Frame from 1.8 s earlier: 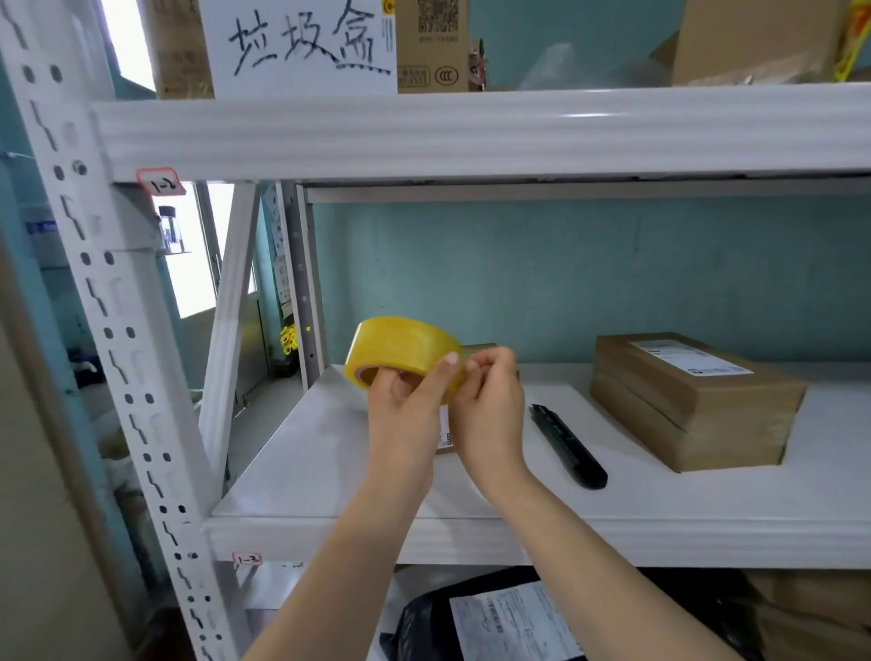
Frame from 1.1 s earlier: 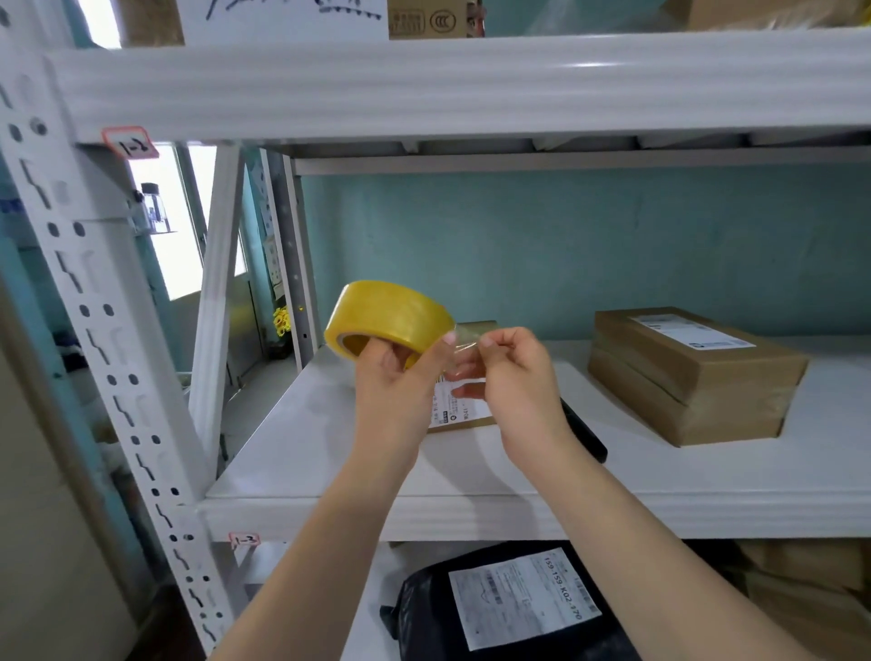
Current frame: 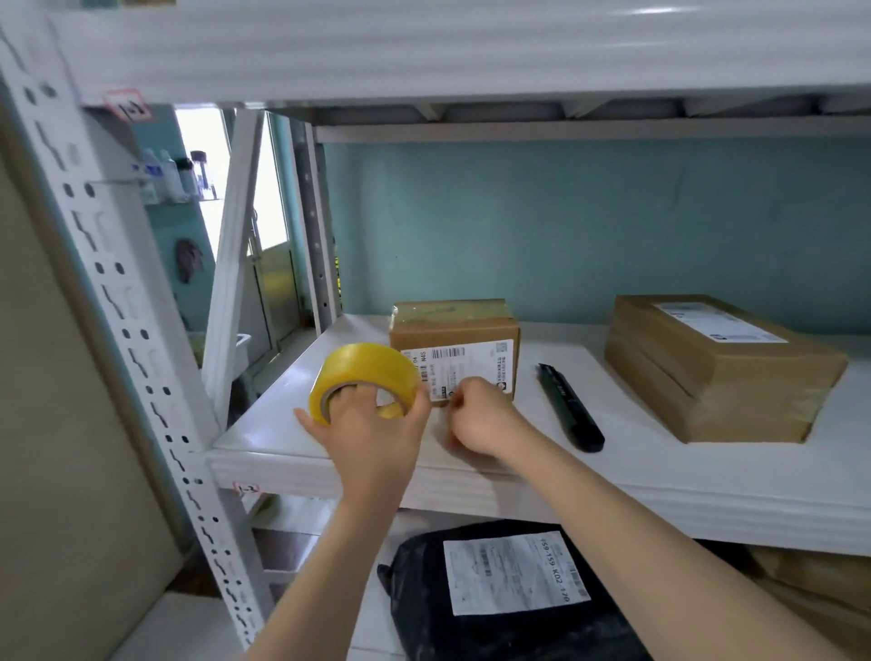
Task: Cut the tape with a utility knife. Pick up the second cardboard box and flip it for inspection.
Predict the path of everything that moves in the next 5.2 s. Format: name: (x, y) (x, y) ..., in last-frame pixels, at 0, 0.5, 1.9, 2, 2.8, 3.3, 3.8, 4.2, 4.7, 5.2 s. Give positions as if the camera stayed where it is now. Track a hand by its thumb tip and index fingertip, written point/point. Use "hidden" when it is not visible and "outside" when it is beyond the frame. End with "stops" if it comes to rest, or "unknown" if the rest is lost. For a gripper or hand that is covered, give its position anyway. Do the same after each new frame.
yellowish packing tape roll: (365, 384) (390, 385) (413, 391) stops
larger cardboard box with white label: (721, 367) (721, 367) (740, 367) (747, 369) (767, 303) (742, 328) (728, 323) (768, 322) (782, 331) (803, 321)
left hand: (421, 379)/(401, 397) (445, 396)/(413, 385) (698, 327)/(665, 339) (710, 331)/(706, 348) (754, 368)/(696, 321) (709, 397)/(676, 349) (682, 352)/(669, 331) (768, 330)/(704, 304) (795, 337)/(723, 307) (822, 297)/(663, 301)
right hand: (454, 406)/(448, 408) (453, 404)/(469, 384) (791, 323)/(781, 330) (789, 332)/(776, 346) (816, 322)/(803, 316) (784, 337)/(768, 320) (821, 319)/(788, 314) (816, 318)/(805, 322) (823, 305)/(772, 298) (827, 295)/(781, 280)

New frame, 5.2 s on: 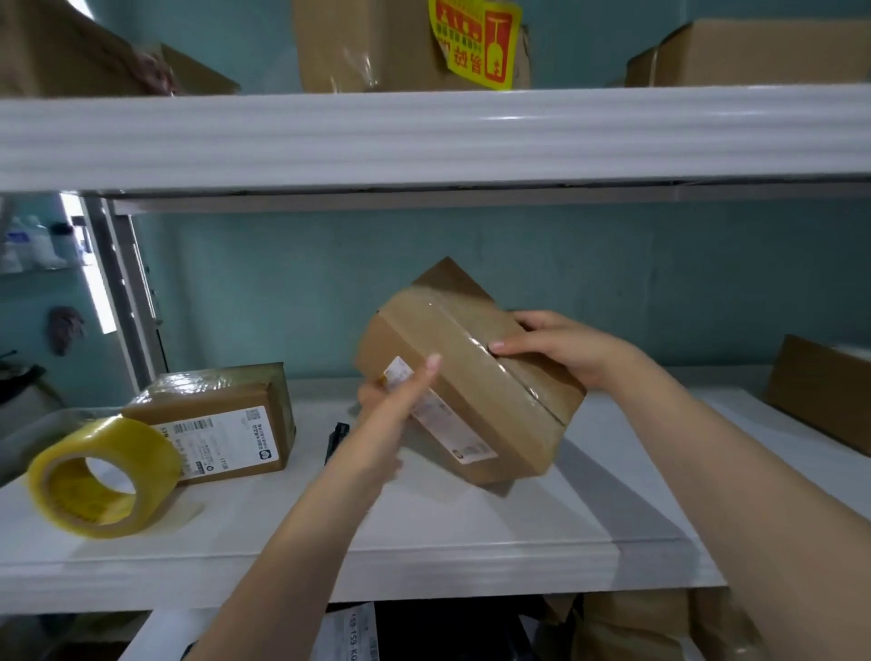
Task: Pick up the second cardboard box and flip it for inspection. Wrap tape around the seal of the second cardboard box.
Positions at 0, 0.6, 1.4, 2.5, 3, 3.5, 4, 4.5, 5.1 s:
yellowish packing tape roll: (105, 476) (105, 476) (105, 476) (106, 466) (113, 443) (232, 326) (295, 330) (288, 346) (301, 349)
larger cardboard box with white label: (468, 375) (457, 395) (466, 428) stops
left hand: (436, 356)/(393, 359) (381, 351)/(390, 383) (386, 374)/(399, 397) (173, 449)/(163, 471) (173, 418)/(163, 446) (246, 286)/(250, 291) (276, 278)/(296, 279) (288, 286)/(321, 322) (334, 304)/(340, 300)
right hand: (489, 349)/(474, 336) (483, 320)/(497, 328) (509, 353)/(511, 371) (414, 314)/(406, 318) (387, 346)/(385, 345) (285, 378)/(285, 363) (389, 353)/(383, 365) (469, 318)/(465, 325) (520, 320)/(521, 331)

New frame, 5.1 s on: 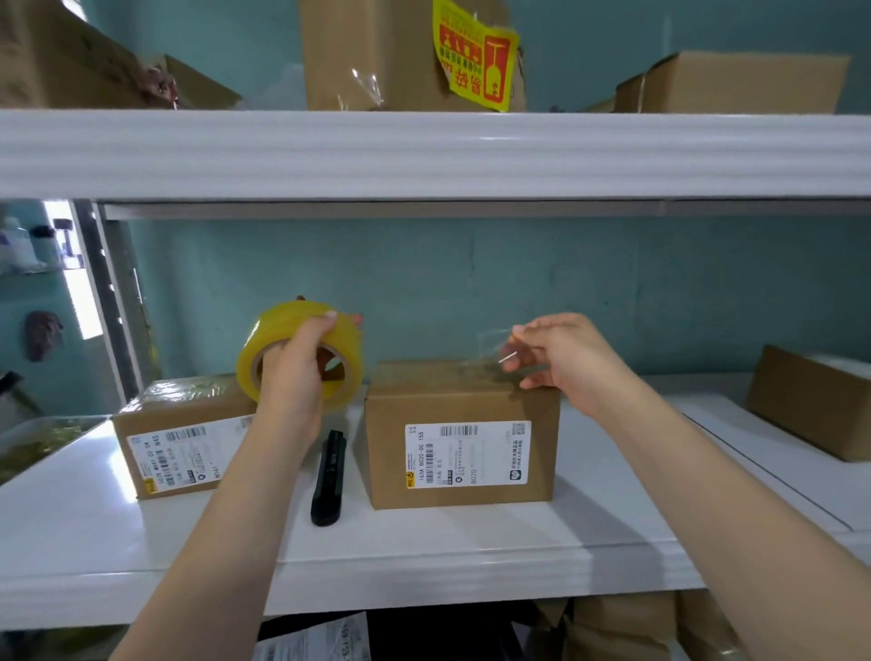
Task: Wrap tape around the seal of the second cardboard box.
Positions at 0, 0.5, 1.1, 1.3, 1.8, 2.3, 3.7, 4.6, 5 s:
yellowish packing tape roll: (299, 356) (292, 365) (295, 382) (297, 386) (302, 393) (306, 400) (309, 400) (315, 407) (295, 377)
larger cardboard box with white label: (461, 433) (461, 433) (461, 433) (461, 433) (461, 433) (461, 433) (461, 433) (462, 422) (481, 393)
left hand: (333, 312)/(340, 308) (344, 329)/(342, 335) (367, 355)/(336, 379) (366, 362)/(340, 385) (364, 367)/(345, 388) (365, 372)/(350, 393) (366, 374)/(353, 392) (363, 349)/(363, 378) (346, 319)/(312, 325)
right hand: (514, 329)/(516, 339) (547, 349)/(548, 354) (542, 364)/(550, 348) (540, 366)/(543, 359) (459, 356)/(448, 346) (421, 414)/(449, 348) (489, 330)/(512, 324) (403, 439)/(372, 357) (447, 383)/(420, 303)

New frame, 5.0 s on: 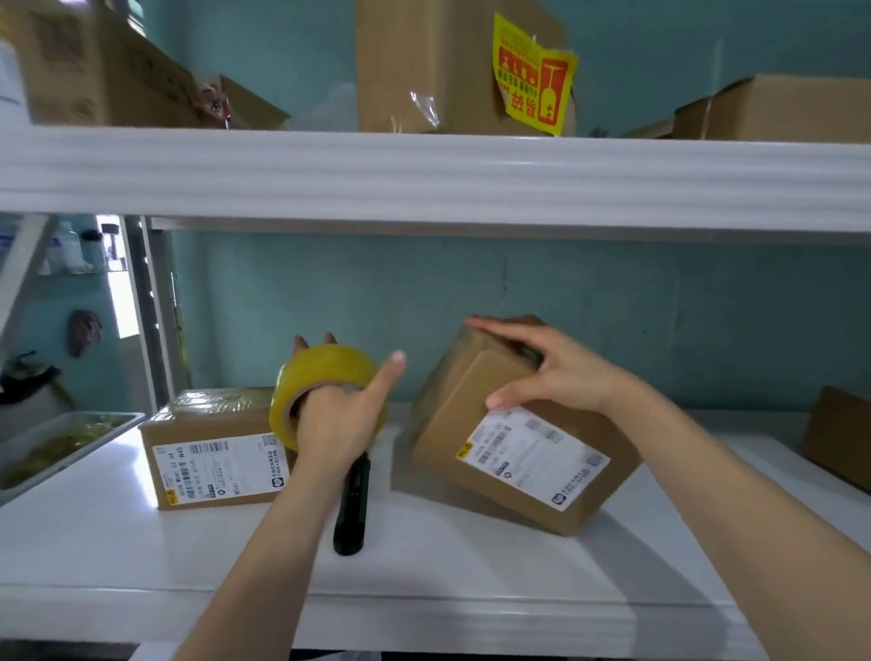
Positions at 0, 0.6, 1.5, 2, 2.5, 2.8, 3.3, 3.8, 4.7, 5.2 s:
yellowish packing tape roll: (327, 398) (375, 392) (408, 392) (406, 389) (405, 391) (411, 397) (406, 382) (349, 415) (382, 418) (383, 413)
larger cardboard box with white label: (521, 429) (539, 428) (537, 455) (536, 455) (534, 455) (533, 451) (542, 444) (523, 441) (524, 464) (522, 462)
left hand: (382, 341)/(344, 344) (390, 302)/(420, 348) (462, 342)/(459, 380) (456, 350)/(456, 386) (460, 349)/(457, 389) (440, 339)/(450, 359) (410, 313)/(417, 334) (392, 367)/(394, 390) (429, 386)/(421, 413) (438, 393)/(421, 420)
right hand: (483, 414)/(458, 328) (556, 398)/(560, 315) (506, 410)/(549, 374) (472, 411)/(506, 367) (469, 397)/(460, 337) (487, 429)/(446, 339) (512, 412)/(470, 342) (576, 413)/(565, 344) (595, 454)/(590, 410) (502, 463)/(518, 423)

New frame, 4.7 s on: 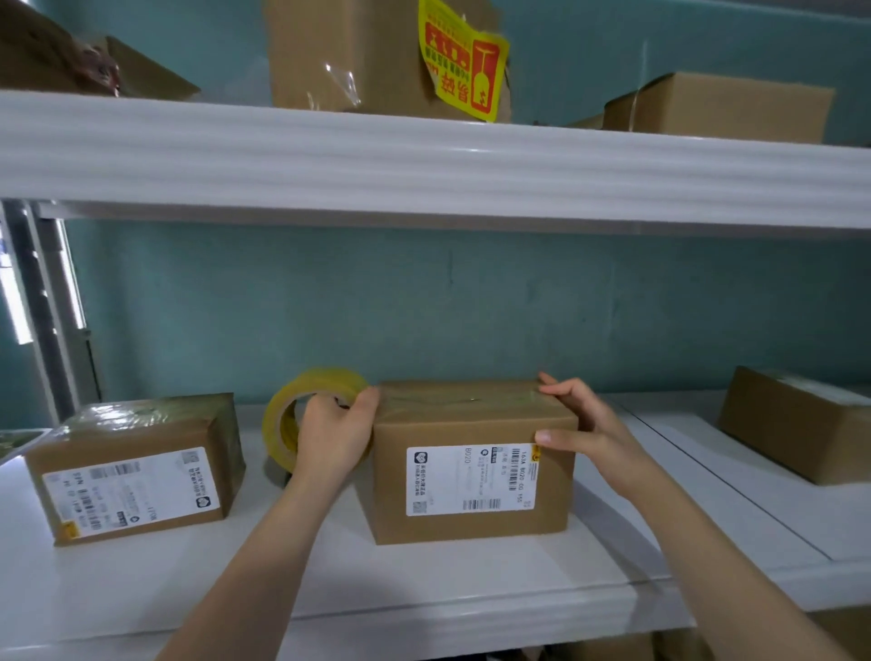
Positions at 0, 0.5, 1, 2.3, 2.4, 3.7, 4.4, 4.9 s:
yellowish packing tape roll: (320, 423) (320, 417) (312, 398) (277, 420) (280, 412) (356, 387) (356, 388) (370, 372)
larger cardboard box with white label: (471, 459) (469, 459) (461, 452) (483, 433) (472, 423) (486, 439) (483, 437) (497, 439)
left hand: (371, 386)/(362, 415) (380, 392)/(362, 423) (372, 377)/(348, 416) (295, 344)/(269, 354) (293, 335)/(274, 343) (404, 348)/(408, 357) (406, 348)/(416, 370) (423, 345)/(433, 369)
right hand: (538, 446)/(534, 402) (448, 461)/(464, 419) (406, 460)/(391, 373) (443, 429)/(409, 349) (441, 422)/(408, 336) (523, 408)/(520, 341) (438, 406)/(468, 365) (428, 402)/(404, 322)

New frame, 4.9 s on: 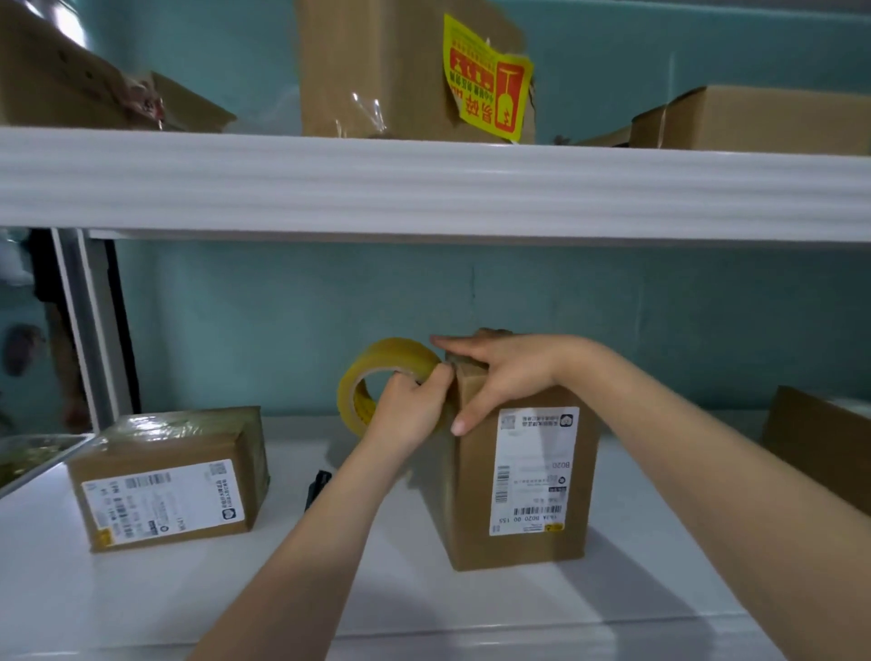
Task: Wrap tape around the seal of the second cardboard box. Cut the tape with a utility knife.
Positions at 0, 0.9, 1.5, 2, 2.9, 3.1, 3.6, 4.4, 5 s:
yellowish packing tape roll: (392, 388) (308, 408) (295, 436) (306, 440) (326, 427) (326, 411) (315, 407) (309, 398) (316, 397)
larger cardboard box with white label: (520, 459) (479, 444) (484, 463) (482, 468) (487, 464) (490, 463) (478, 468) stops
black utility knife: (317, 489) (317, 489) (317, 489) (317, 489) (317, 489) (317, 489) (317, 489) (304, 514) (438, 574)
left hand: (445, 362)/(454, 386) (361, 363)/(362, 381) (339, 382)/(347, 412) (365, 405)/(372, 423) (383, 405)/(367, 441) (386, 397)/(366, 434) (383, 402)/(358, 422) (372, 399)/(343, 422) (382, 402)/(356, 423)
right hand: (449, 420)/(426, 338) (533, 421)/(518, 356) (554, 443)/(544, 389) (554, 464)/(542, 416) (382, 464)/(400, 384) (377, 468)/(392, 393) (377, 442)/(379, 452) (329, 524)/(318, 522) (434, 579)/(430, 566)

